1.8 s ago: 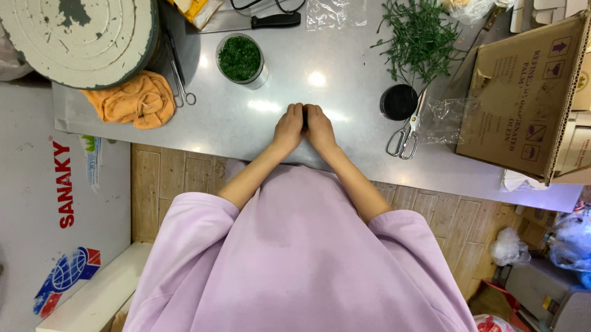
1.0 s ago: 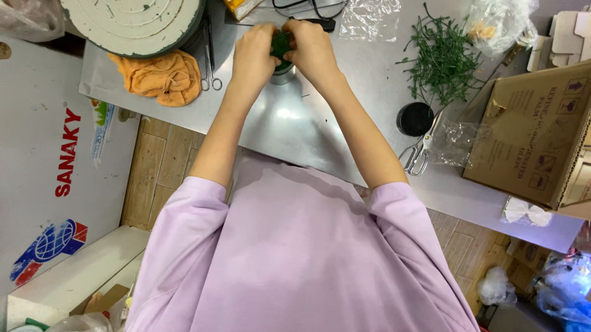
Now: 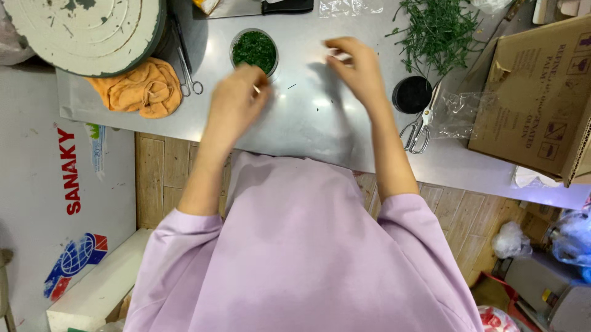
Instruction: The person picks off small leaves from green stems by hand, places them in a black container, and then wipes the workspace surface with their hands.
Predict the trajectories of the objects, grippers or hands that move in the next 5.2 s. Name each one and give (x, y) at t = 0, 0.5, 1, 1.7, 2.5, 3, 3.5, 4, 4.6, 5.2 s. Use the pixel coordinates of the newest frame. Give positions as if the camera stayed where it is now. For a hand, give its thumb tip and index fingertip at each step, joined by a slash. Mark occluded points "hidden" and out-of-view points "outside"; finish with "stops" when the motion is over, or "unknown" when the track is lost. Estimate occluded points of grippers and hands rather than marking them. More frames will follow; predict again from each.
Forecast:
clear plastic jar of green leaves: (254, 53) (254, 53) (254, 53) (308, 111) (274, 112) (298, 130) (306, 118) (287, 72) stops
black round jar lid: (412, 94) (412, 94) (411, 87) (339, 87) (309, 122) (342, 140) (332, 93) (274, 67) stops
bunch of green stems: (438, 33) (438, 33) (438, 33) (438, 33) (438, 33) (438, 33) (438, 33) (422, 23) outside outside
left hand: (266, 95)/(262, 86) (372, 106)/(364, 68) (314, 79)/(300, 47) (288, 137)/(303, 78) (242, 134)/(225, 73) (253, 157)/(251, 86) (305, 131)/(316, 89) (257, 96)/(244, 55) outside outside
right hand: (328, 58)/(325, 42) (370, 150)/(372, 141) (393, 103)/(430, 70) (341, 125)/(339, 51) (296, 142)/(325, 86) (338, 158)/(354, 116) (343, 118)/(360, 63) (405, 37)/(416, 27) outside outside

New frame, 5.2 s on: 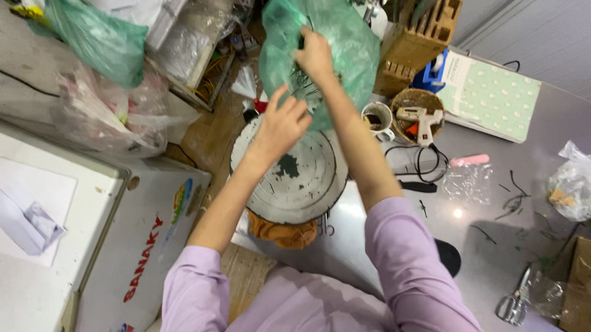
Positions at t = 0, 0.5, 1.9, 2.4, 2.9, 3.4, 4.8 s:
small clump of stem scraps: (511, 203) (511, 203) (529, 175) (508, 214) (494, 210) (483, 211) (483, 231)
clear plastic wrapper: (549, 295) (549, 295) (549, 295) (549, 295) (549, 295) (549, 295) (494, 289)
left hand: (302, 120)/(303, 121) (293, 109)/(294, 100) (506, 183)/(524, 166) (505, 221)/(527, 201) (484, 232)/(498, 197) (477, 261)/(507, 244) (497, 247)/(518, 221)
right hand: (291, 50)/(302, 38) (326, 73)/(315, 39) (499, 183)/(523, 176) (516, 215)/(540, 219) (505, 201)/(520, 193) (499, 287)/(505, 276) (519, 297)/(513, 287)

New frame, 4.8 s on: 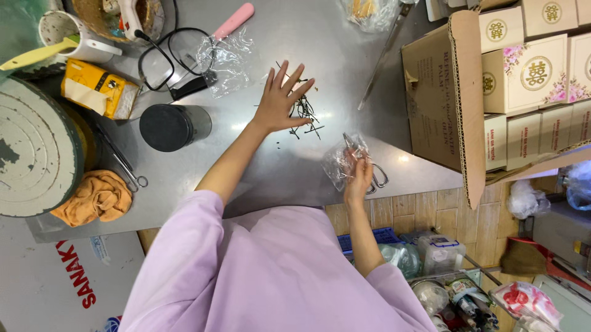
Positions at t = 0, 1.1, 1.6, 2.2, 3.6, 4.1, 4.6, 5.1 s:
clear plastic wrapper: (345, 162) outside outside hidden hidden hidden hidden hidden
clear plastic wrapper: (227, 63) (227, 63) (227, 63) (227, 63) (227, 63) (227, 63) (227, 63) (269, 63)
left hand: (309, 126)/(312, 87) (18, 118)/outside outside outside (338, 90)/(339, 50) (309, 210)/(327, 193) (311, 213)/(321, 209) (287, 107)/(280, 82)
right hand: (363, 160)/(362, 150) (64, 105)/(33, 66) outside outside (324, 171)/(320, 178) (311, 188)/(294, 190) (310, 202)/(298, 200) (322, 179)/(306, 179)

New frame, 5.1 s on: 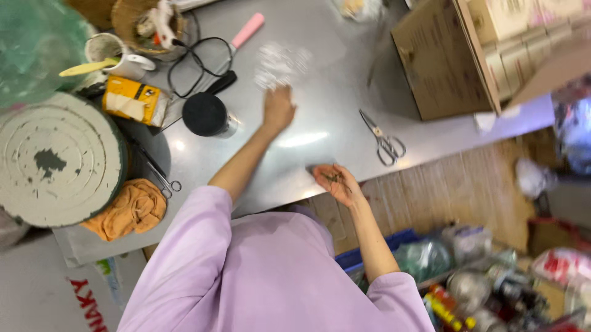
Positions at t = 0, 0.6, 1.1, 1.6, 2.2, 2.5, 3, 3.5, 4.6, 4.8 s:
clear plastic jar of green leaves: (229, 124) (229, 124) (229, 124) (229, 124) (229, 124) (250, 120) (243, 114) stops
black round jar lid: (204, 114) (204, 114) (204, 114) (204, 114) (204, 114) (231, 106) (229, 90) stops
clear plastic wrapper: (281, 66) (82, 82) outside hidden hidden hidden hidden hidden hidden hidden
orange cloth: (129, 210) (129, 210) (129, 210) (129, 210) (137, 197) (169, 202) (232, 145) (223, 136) (209, 137) (209, 137)
black-handled cleaver: (209, 91) (209, 91) (209, 91) (209, 91) (209, 91) (209, 91) (198, 97) (269, 79) (321, 76) (321, 76)
pink-handled spatula: (234, 45) (234, 45) (234, 45) (234, 45) (234, 45) (234, 45) (234, 45) (234, 45) (317, 82) (317, 83)
long wooden-handled knife: (377, 51) (377, 51) (377, 51) (377, 51) (377, 51) (377, 51) (377, 51) (377, 51) (375, 14) (374, 26)
left hand: (296, 107)/(288, 86) (127, 124)/(93, 110) outside outside (120, 196)/(74, 193) (172, 221)/(130, 198) (232, 150)/(203, 128) (210, 118)/(184, 96) (333, 108)/(345, 106) (321, 115)/(345, 106)
right hand: (336, 165)/(321, 168) (111, 68)/(103, 84) (7, 82)/(9, 74) outside (160, 135)/(144, 75) (213, 128)/(199, 82) (214, 79)/(203, 67) (291, 80)/(293, 66) (357, 58)/(363, 42) (359, 70)/(364, 51)

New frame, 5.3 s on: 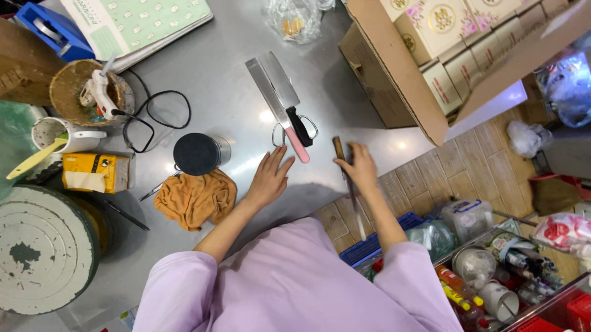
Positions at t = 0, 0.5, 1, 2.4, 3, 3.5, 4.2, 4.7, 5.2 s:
clear plastic jar of green leaves: (222, 150) (222, 150) (222, 150) (222, 150) (222, 150) (222, 150) (222, 150) (214, 150) (185, 129)
black round jar lid: (196, 154) (196, 154) (196, 154) (196, 154) (196, 154) (196, 154) (196, 154) (210, 149) (166, 120)
orange cloth: (196, 197) (196, 197) (189, 204) (229, 76) (214, 69) stops
long wooden-handled knife: (349, 183) (404, 159) (336, 114) (331, 101) stops
slim steel scissors: (157, 189) (157, 189) (157, 189) (157, 189) (192, 224) (267, 188) (308, 139) stops
black pen: (128, 216) (128, 216) (128, 216) (128, 216) (128, 216) (102, 223) (283, 203) (341, 212) (413, 330)
left hand: (285, 179)/(292, 157) (284, 167)/(277, 142) (239, 200)/(231, 182) (147, 212)/(126, 206) (193, 221)/(187, 219) (137, 226)/(124, 227) (267, 214)/(270, 203) (227, 167)/(213, 131) (326, 252)/(341, 229)
right hand: (339, 159)/(352, 145) (416, 153)/(428, 150) (341, 159)/(339, 152) (223, 85)/(217, 76) (254, 215)/(248, 200) (277, 176)/(277, 164) (284, 206)/(278, 196) (354, 221)/(350, 217) outside

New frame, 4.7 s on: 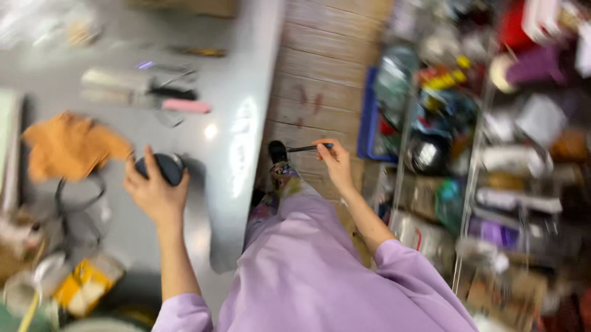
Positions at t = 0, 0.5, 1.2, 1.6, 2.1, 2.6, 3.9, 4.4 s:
clear plastic jar of green leaves: (180, 172) (133, 168) stops
black round jar lid: (161, 169) (100, 167) stops
black pen: (309, 148) (412, 199) hidden hidden hidden hidden hidden hidden
round chipped cake turntable: outside outside outside outside (75, 244) (97, 322) outside outside
yellow tissue pack: (88, 284) (88, 284) (88, 284) (88, 284) (88, 284) (22, 257) outside outside
left hand: (185, 174)/(145, 150) (315, 187)/(311, 159) (367, 218)/(369, 191) (255, 242)/(237, 222) (109, 290)/(74, 279) outside outside outside
right hand: (320, 146)/(316, 145) (439, 204)/(448, 197) (471, 198)/(476, 191) (305, 230)/(301, 226) (165, 304)/(154, 304) (69, 254)/(15, 249) (113, 272)/(106, 264) (139, 281)/(136, 270)

